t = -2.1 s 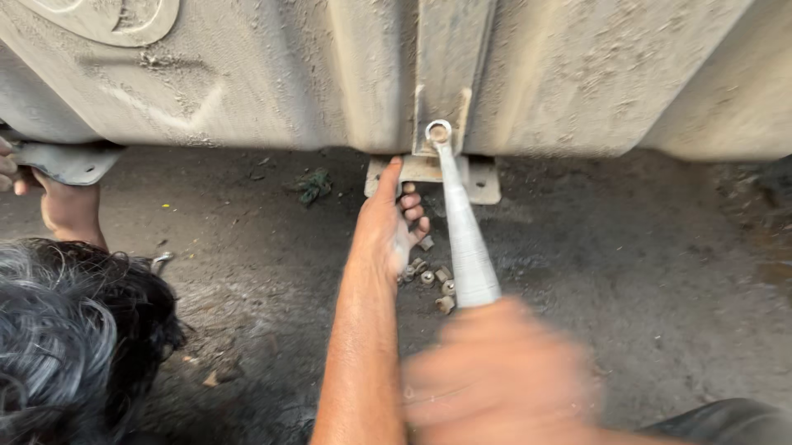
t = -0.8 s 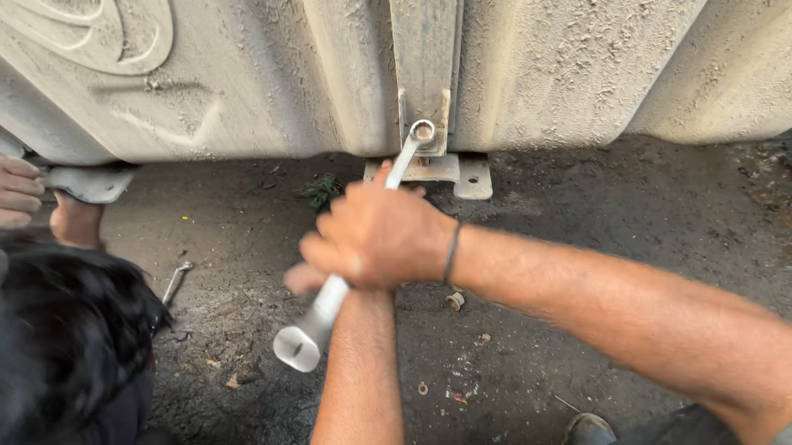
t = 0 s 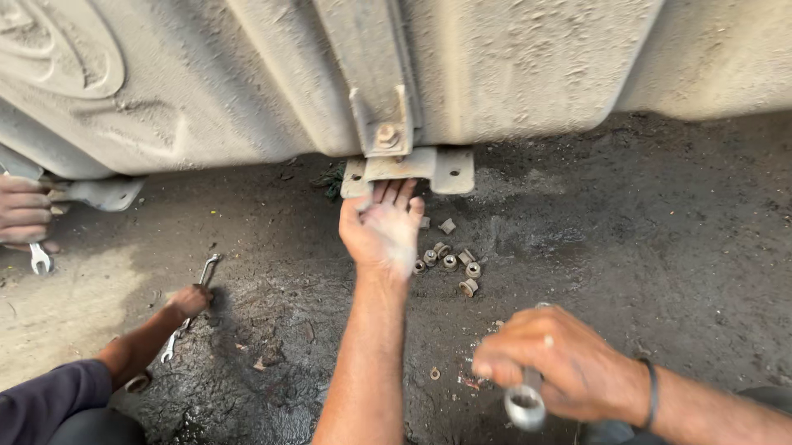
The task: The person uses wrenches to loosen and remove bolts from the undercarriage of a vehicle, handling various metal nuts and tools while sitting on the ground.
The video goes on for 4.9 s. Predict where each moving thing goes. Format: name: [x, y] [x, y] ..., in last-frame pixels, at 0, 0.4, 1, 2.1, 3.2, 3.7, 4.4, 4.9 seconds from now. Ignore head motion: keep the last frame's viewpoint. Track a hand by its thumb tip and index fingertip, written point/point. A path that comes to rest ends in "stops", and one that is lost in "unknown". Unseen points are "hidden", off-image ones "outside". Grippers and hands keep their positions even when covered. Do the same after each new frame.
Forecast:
slim double-ended ring wrench: [530, 377] [547, 328] [539, 346] [521, 339] [544, 338] [553, 337] [568, 328] [566, 324]
left hand: [366, 189]/[385, 168] [383, 185]/[393, 167] [383, 184]/[400, 169] [388, 185]/[404, 185] [395, 180]/[414, 179] [401, 180]/[417, 179] [413, 172]/[433, 176] [412, 172]/[430, 174]
right hand: [487, 375]/[496, 375] [512, 314]/[512, 319] [500, 331]/[498, 329] [537, 347]/[507, 327] [540, 353]/[553, 353] [537, 351]/[554, 352] [544, 342]/[544, 341] [545, 338]/[543, 339]

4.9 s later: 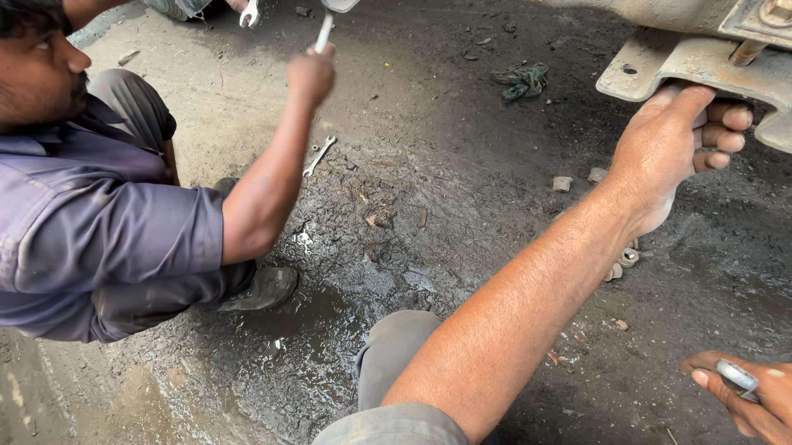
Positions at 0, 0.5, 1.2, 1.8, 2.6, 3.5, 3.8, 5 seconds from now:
slim double-ended ring wrench: [739, 379] [722, 376] [720, 376] [749, 382] [732, 318] [677, 301] [663, 297] [665, 298]
left hand: [701, 97]/[726, 110] [695, 91]/[718, 102] [690, 95]/[715, 110] [697, 101]/[720, 111] [489, 107]/[499, 108] [365, 169]/[361, 178] [357, 176]/[354, 188] [405, 181]/[408, 184]
right hand: [697, 376]/[686, 375] [688, 375]/[685, 369] [714, 394]/[714, 393] [718, 380]/[696, 373] [675, 329]/[649, 299] [645, 311]/[623, 305] [621, 304]/[622, 307] [679, 325]/[623, 304]

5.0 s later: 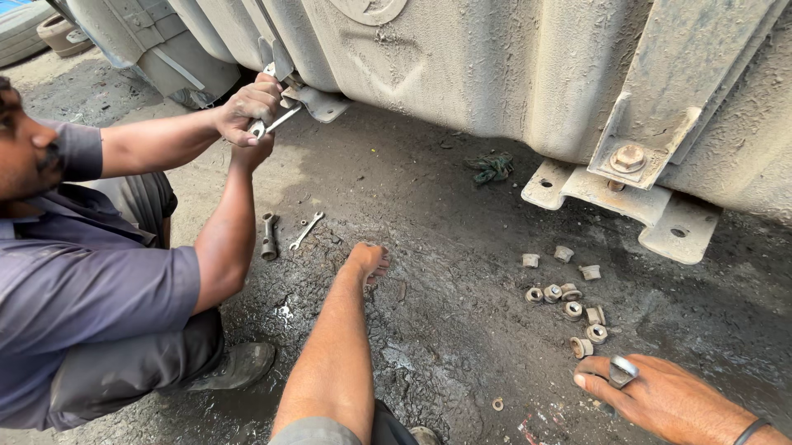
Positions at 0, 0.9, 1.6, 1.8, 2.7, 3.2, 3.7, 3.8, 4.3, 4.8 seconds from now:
slim double-ended ring wrench: [619, 373] [613, 373] [611, 363] [610, 359] [641, 341] [638, 388] outside stops
large offset ring wrench: [275, 125] [275, 125] [275, 125] [275, 125] [445, 287] [652, 349] outside hidden hidden hidden
open-ended wrench: [262, 105] [262, 105] [262, 105] [262, 105] [408, 261] [539, 266] [587, 297] [587, 290] [622, 286] [559, 190]
left hand: [384, 252]/[387, 254] [388, 254]/[393, 259] [409, 248]/[411, 251] [440, 249]/[435, 254] [428, 290]/[424, 260] [557, 270]/[542, 273] [600, 257]/[597, 275] [608, 251]/[600, 267] [626, 276]/[651, 284] [587, 206]/[593, 152]
right hand: [635, 400]/[584, 378] [587, 383]/[582, 372] [590, 373]/[592, 377] [586, 367]/[584, 366] [605, 349]/[609, 358] [608, 386]/[638, 404] [563, 364]/[560, 368] [573, 347]/[564, 357] [632, 336]/[595, 341] [662, 328]/[613, 330]

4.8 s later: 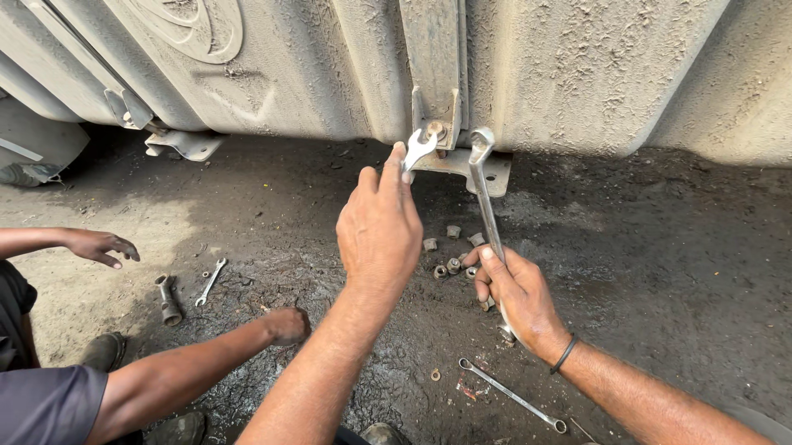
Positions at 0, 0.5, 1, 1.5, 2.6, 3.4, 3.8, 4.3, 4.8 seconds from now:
large offset ring wrench: [493, 235] [491, 221] [489, 213] [484, 206] [484, 200] [477, 204] stops
open-ended wrench: [402, 176] [435, 167] [438, 157] [439, 159] [399, 159] [409, 169] [418, 181] [412, 182] [427, 181]
left hand: [405, 181]/[396, 144] [437, 213]/[426, 140] [439, 187]/[430, 128] [465, 227]/[423, 139] [398, 172]/[390, 161] [393, 154]/[427, 155] [413, 196]/[423, 196] [400, 200]/[405, 205] [429, 191]/[432, 189]

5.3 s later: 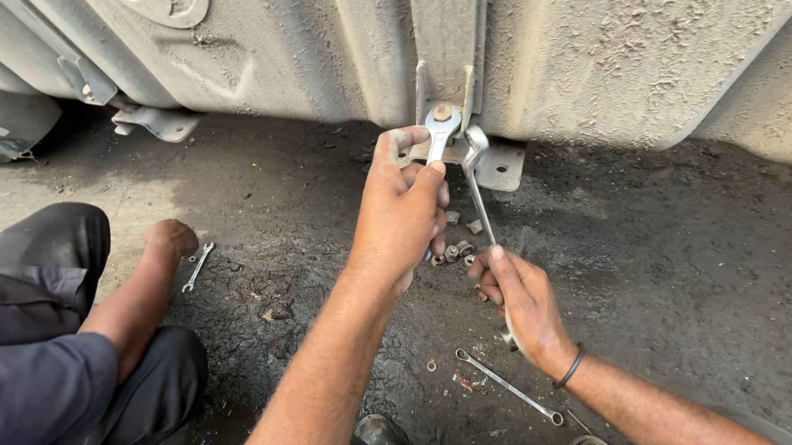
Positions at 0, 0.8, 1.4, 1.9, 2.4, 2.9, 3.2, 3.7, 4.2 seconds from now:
large offset ring wrench: [489, 235] [523, 231] [485, 242] [329, 264] [402, 275] [495, 242] [459, 248] [436, 249] [416, 250]
open-ended wrench: [433, 167] [433, 143] stops
left hand: [441, 168]/[428, 137] [440, 173]/[436, 101] [435, 162]/[434, 105] [438, 171]/[430, 117] [436, 159]/[434, 105] [434, 159]/[438, 105] [435, 154]/[439, 102] [437, 164]/[435, 111] [434, 160]/[430, 106]
right hand: [496, 256]/[476, 282] [510, 227]/[502, 244] [483, 237]/[473, 255] [331, 219]/[328, 243] [400, 241]/[395, 222] [490, 233]/[469, 233] [455, 246]/[439, 236] [352, 222]/[338, 226] [406, 247]/[392, 242]

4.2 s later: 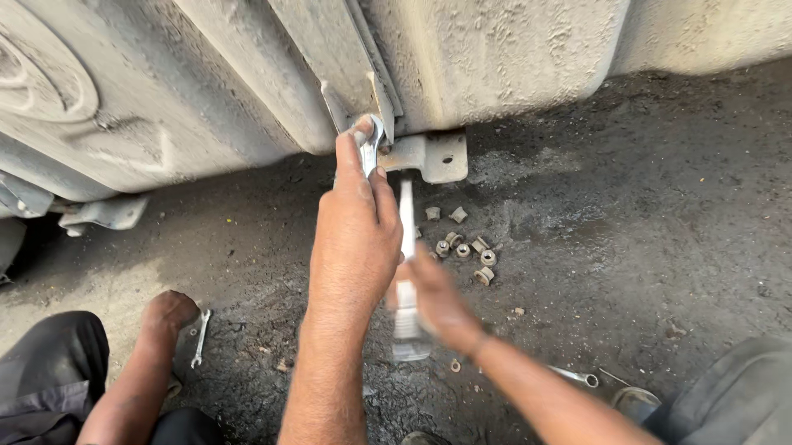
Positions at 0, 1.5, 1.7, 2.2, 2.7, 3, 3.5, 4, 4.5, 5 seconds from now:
large offset ring wrench: [407, 260] [314, 293] [303, 324] [468, 250] [480, 231] [404, 255] [303, 288] [475, 241] [454, 244] [307, 299]
right hand: [396, 260]/[382, 259] [334, 256]/[328, 257] [338, 259]/[329, 255] [455, 240]/[440, 255] [465, 224]/[451, 241] [329, 260]/[327, 275] [341, 245]/[329, 247] [459, 243]/[435, 241] [436, 253]/[412, 246] [322, 249]/[314, 266]

